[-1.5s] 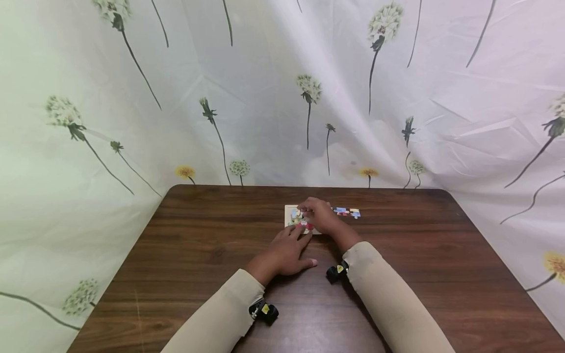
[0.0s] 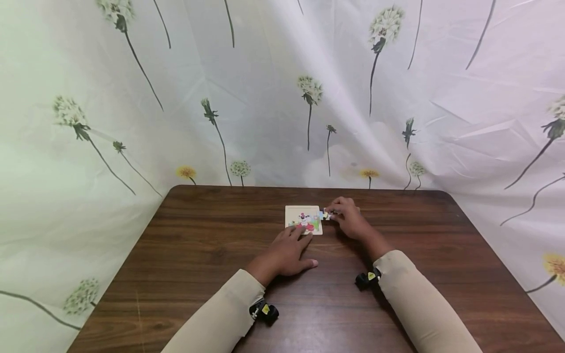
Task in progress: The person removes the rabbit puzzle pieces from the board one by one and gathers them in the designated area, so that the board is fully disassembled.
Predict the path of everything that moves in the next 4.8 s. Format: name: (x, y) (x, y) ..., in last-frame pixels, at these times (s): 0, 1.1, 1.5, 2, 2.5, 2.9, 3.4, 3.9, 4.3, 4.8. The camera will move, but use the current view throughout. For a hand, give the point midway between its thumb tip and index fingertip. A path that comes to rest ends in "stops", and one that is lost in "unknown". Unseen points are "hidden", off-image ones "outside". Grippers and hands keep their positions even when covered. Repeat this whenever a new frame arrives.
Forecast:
right hand: (316, 214) (322, 216) (323, 217) (323, 220) (322, 218) (320, 222) (320, 220) (307, 217) (299, 214) (295, 217)

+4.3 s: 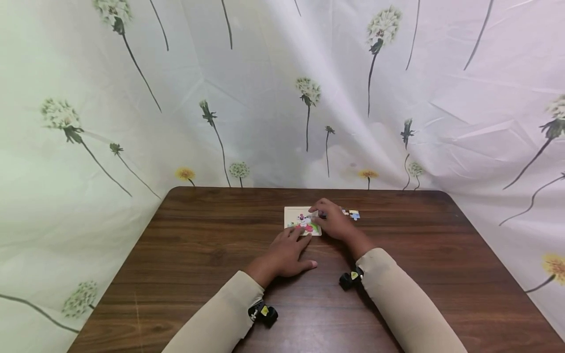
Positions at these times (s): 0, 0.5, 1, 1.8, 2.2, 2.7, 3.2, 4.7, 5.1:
red and white rabbit puzzle piece: (303, 220) (303, 220) (303, 221) (303, 218) (304, 218) (304, 216) (305, 215) (331, 219) (337, 220)
right hand: (298, 216) (295, 218) (294, 219) (295, 218) (294, 218) (293, 218) (292, 217) (320, 219) (328, 221)

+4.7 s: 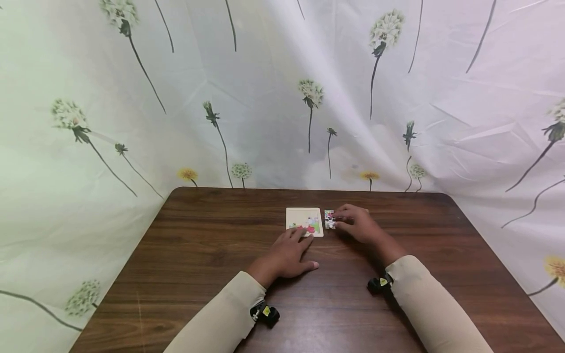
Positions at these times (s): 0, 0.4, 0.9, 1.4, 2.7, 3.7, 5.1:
red and white rabbit puzzle piece: (333, 220) (339, 222) (343, 223) (345, 224) (343, 225) (344, 225) hidden
right hand: (322, 220) (330, 222) (335, 224) (335, 225) (334, 228) (335, 226) (308, 221)

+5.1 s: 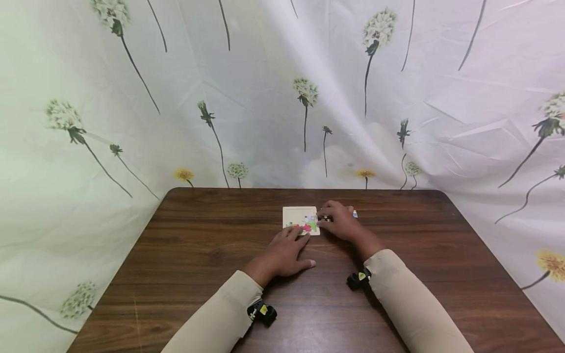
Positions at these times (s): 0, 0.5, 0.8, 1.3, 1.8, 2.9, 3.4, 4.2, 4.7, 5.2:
pale blue and white puzzle piece: (312, 221) (310, 220) (310, 220) (309, 219) (310, 219) (310, 216) (319, 215) (332, 217) (342, 218) (350, 221)
right hand: (305, 219) (300, 219) (300, 219) (300, 219) (300, 218) (300, 216) (310, 216) (325, 217) (333, 219) (342, 221)

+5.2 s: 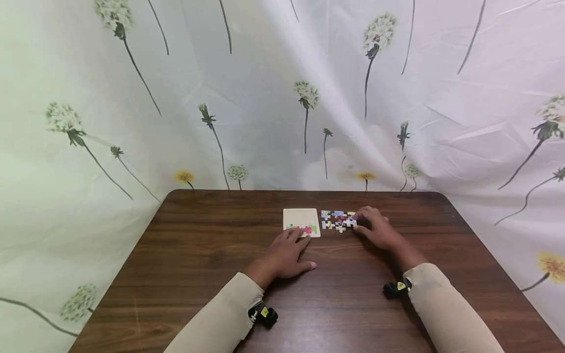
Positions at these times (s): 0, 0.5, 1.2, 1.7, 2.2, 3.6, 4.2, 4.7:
left hand: (302, 249) (302, 249) (302, 249) (302, 249) (302, 249) (292, 234) (278, 226) (277, 225)
right hand: (342, 223) (344, 224) (346, 224) (346, 226) (346, 226) (320, 219) (302, 219) (290, 222)

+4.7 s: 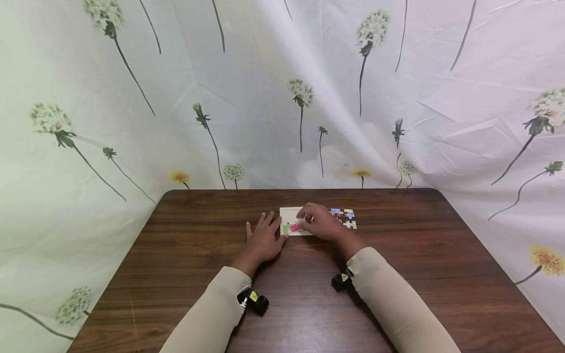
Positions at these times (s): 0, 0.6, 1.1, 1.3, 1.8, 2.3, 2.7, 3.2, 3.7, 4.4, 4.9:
green corner puzzle piece: (287, 228) (287, 228) (288, 229) (288, 229) (288, 229) (288, 228) (288, 228) (288, 227) (288, 227) (296, 226) (311, 225)
right hand: (286, 221) (280, 227) (280, 228) (280, 228) (280, 228) (279, 227) (280, 228) (281, 227) (280, 227) (289, 225) (303, 226)

